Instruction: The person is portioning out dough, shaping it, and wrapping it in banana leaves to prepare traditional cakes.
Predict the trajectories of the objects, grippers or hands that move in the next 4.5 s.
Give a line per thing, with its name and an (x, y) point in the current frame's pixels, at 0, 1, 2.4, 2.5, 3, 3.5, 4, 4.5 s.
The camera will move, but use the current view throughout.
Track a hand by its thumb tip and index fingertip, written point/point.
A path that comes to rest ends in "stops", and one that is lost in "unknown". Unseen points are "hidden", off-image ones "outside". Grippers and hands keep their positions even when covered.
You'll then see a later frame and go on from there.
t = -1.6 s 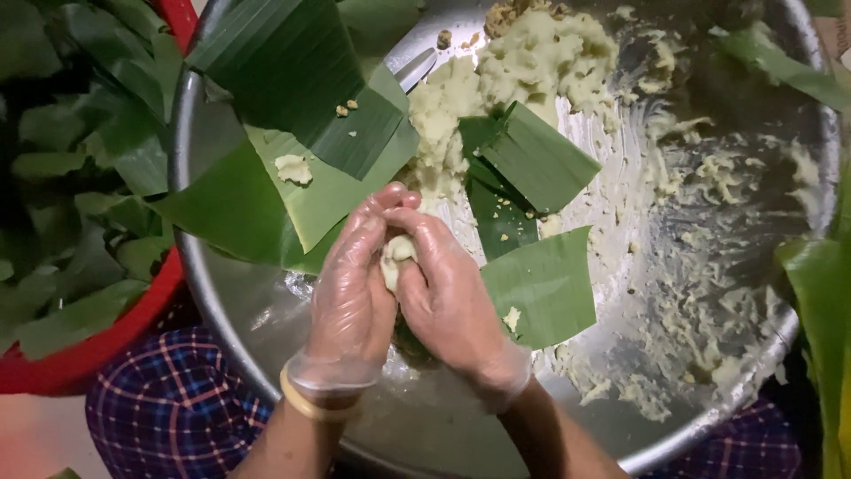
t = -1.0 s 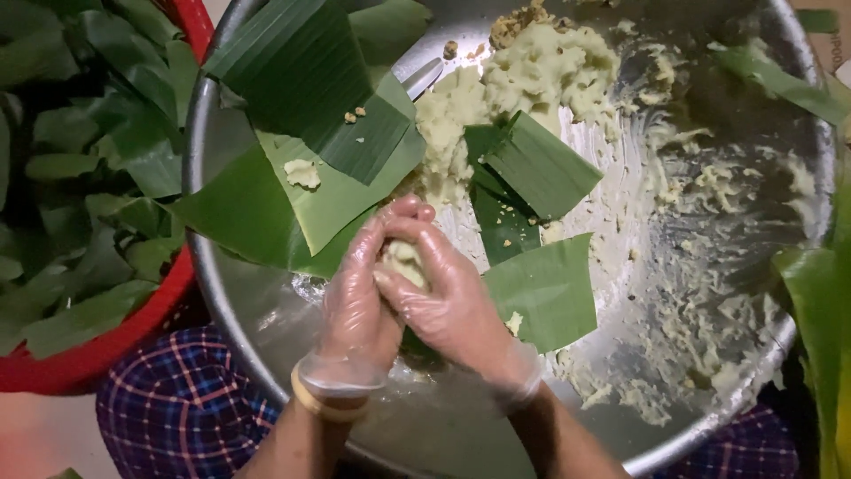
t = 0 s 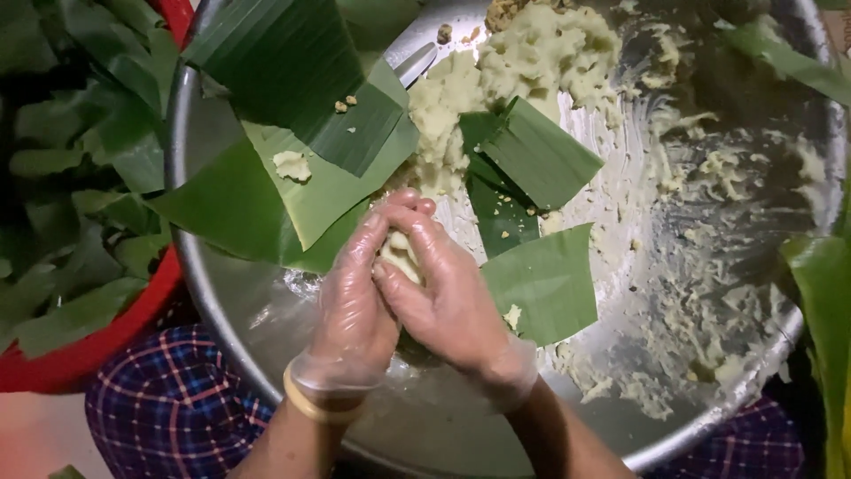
pale dough ball: (399, 257) (403, 257) (385, 245) (394, 253) (407, 238) (340, 224) (339, 231) (374, 250)
left hand: (383, 221)/(412, 197) (384, 220)/(416, 195) (362, 224)/(361, 180) (400, 240)/(386, 189) (381, 207)/(399, 175) (305, 190)/(300, 162) (327, 195)/(320, 158) (353, 217)/(381, 189)
right hand: (384, 275)/(375, 216) (387, 269)/(386, 211) (397, 260)/(392, 221) (408, 264)/(397, 230) (415, 265)/(403, 225) (401, 264)/(392, 216) (441, 233)/(435, 216) (396, 272)/(373, 248)

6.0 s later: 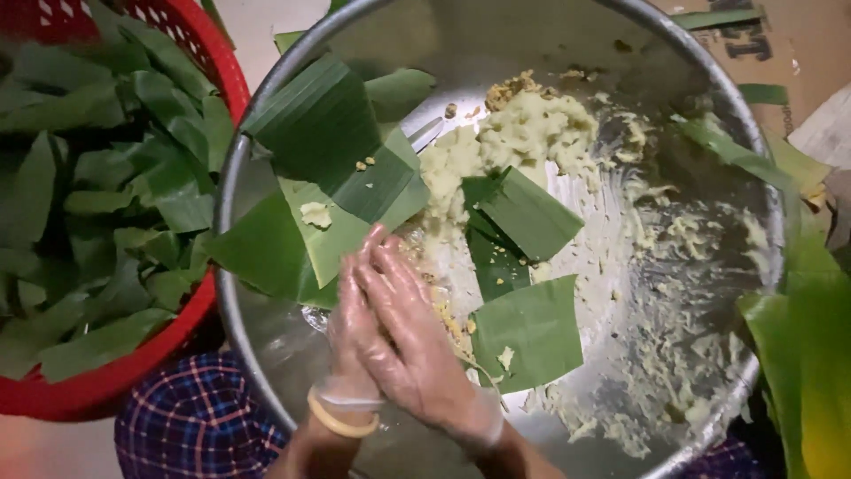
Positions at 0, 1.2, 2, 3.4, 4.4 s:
pale dough ball: hidden (593, 261) (418, 269) (436, 286) hidden
light green banana leaf piece: (527, 334) (512, 287) (424, 251) (457, 279) (420, 286)
left hand: (343, 268)/(382, 227) (482, 247)/(484, 249) (421, 303)/(416, 258) (443, 243)/(454, 260) (387, 236)/(416, 277)
right hand: (363, 331)/(357, 258) (622, 239)/(615, 206) (453, 290)/(450, 231) (480, 259)/(513, 211) (418, 308)/(414, 268)

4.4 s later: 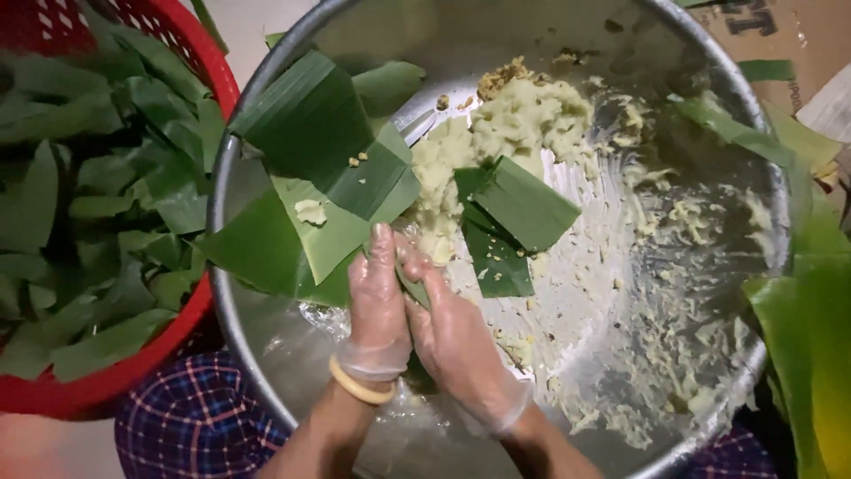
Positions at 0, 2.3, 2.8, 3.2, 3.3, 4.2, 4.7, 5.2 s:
dark green ribbed banana leaf piece: (527, 204) (527, 204) (527, 204) (527, 164) (396, 264) (397, 292) stops
left hand: (376, 233)/(407, 273) (389, 207)/(409, 197) (298, 190)/(311, 179) (311, 210)/(332, 185) (327, 211)/(346, 187) (347, 209)/(365, 192) stops
right hand: (411, 304)/(407, 265) outside (507, 230)/(539, 153) (551, 203)/(543, 209) (465, 237)/(442, 235) (533, 157)/(543, 165) (519, 280)/(530, 268) (530, 226)/(531, 222)

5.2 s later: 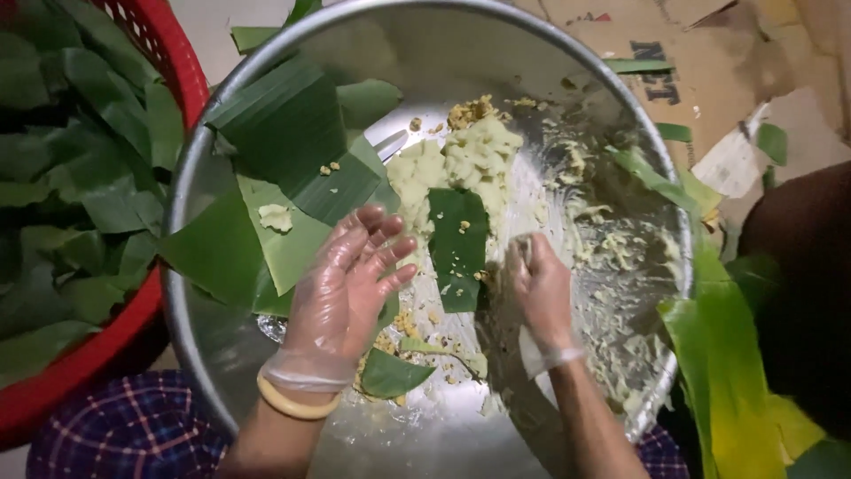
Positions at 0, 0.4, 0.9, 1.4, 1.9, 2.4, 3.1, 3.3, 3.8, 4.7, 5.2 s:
dark green ribbed banana leaf piece: (386, 309) (386, 309) (386, 309) (386, 309) (386, 309) (386, 309) (386, 309) (386, 309) (356, 306) (397, 271) (385, 286)
pale dough lump: hidden hidden (528, 260) (393, 285) (419, 274) (393, 275) (363, 252) (293, 244) (345, 234) (342, 261) (331, 259)
left hand: (360, 224)/(377, 207) (382, 227)/(393, 209) (383, 242)/(397, 221) (404, 268)/(412, 238) (445, 288)/(445, 236) (406, 263)/(410, 244) (358, 229)/(368, 202) (295, 222)/(289, 203) (314, 202)/(330, 187) (331, 222)/(338, 202) (316, 219)/(319, 200)
right hand: (507, 250)/(507, 246) (501, 231)/(491, 209) (514, 239)/(501, 261) (383, 306)/(378, 290) (427, 276)/(422, 254) (394, 293)/(388, 264) (377, 297)/(384, 228) (427, 269)/(423, 236) (354, 315)/(385, 246) (426, 260)/(424, 235) (388, 291)/(383, 275)

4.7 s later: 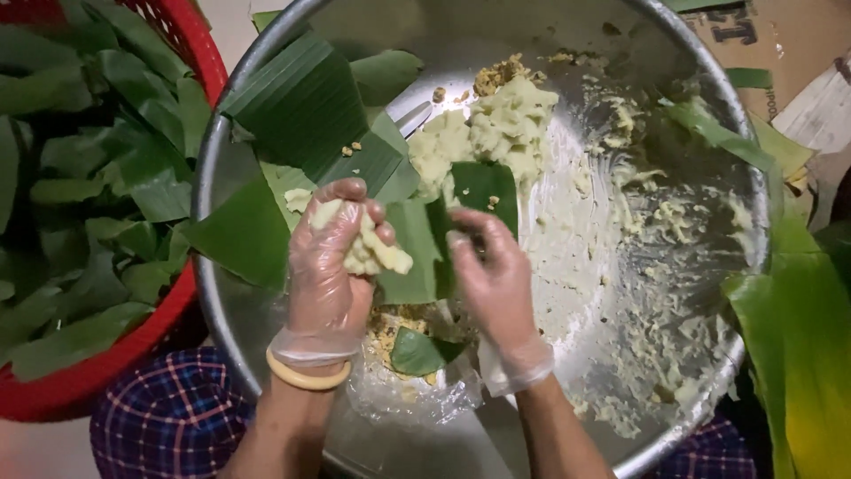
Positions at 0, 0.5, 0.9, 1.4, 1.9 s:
dark green ribbed banana leaf piece: (412, 253) (398, 269) (408, 255) stops
pale dough lump: (364, 243) (356, 242) (369, 242) (378, 245) (387, 242)
left hand: (351, 204)/(358, 183) (339, 201)/(342, 182) (357, 205)/(359, 186) (374, 208)/(373, 188) (381, 213)/(383, 187)
right hand: (452, 241)/(451, 215) (416, 273)/(412, 256) (409, 286)/(421, 286) (404, 296)/(416, 294) (409, 294)/(414, 291)

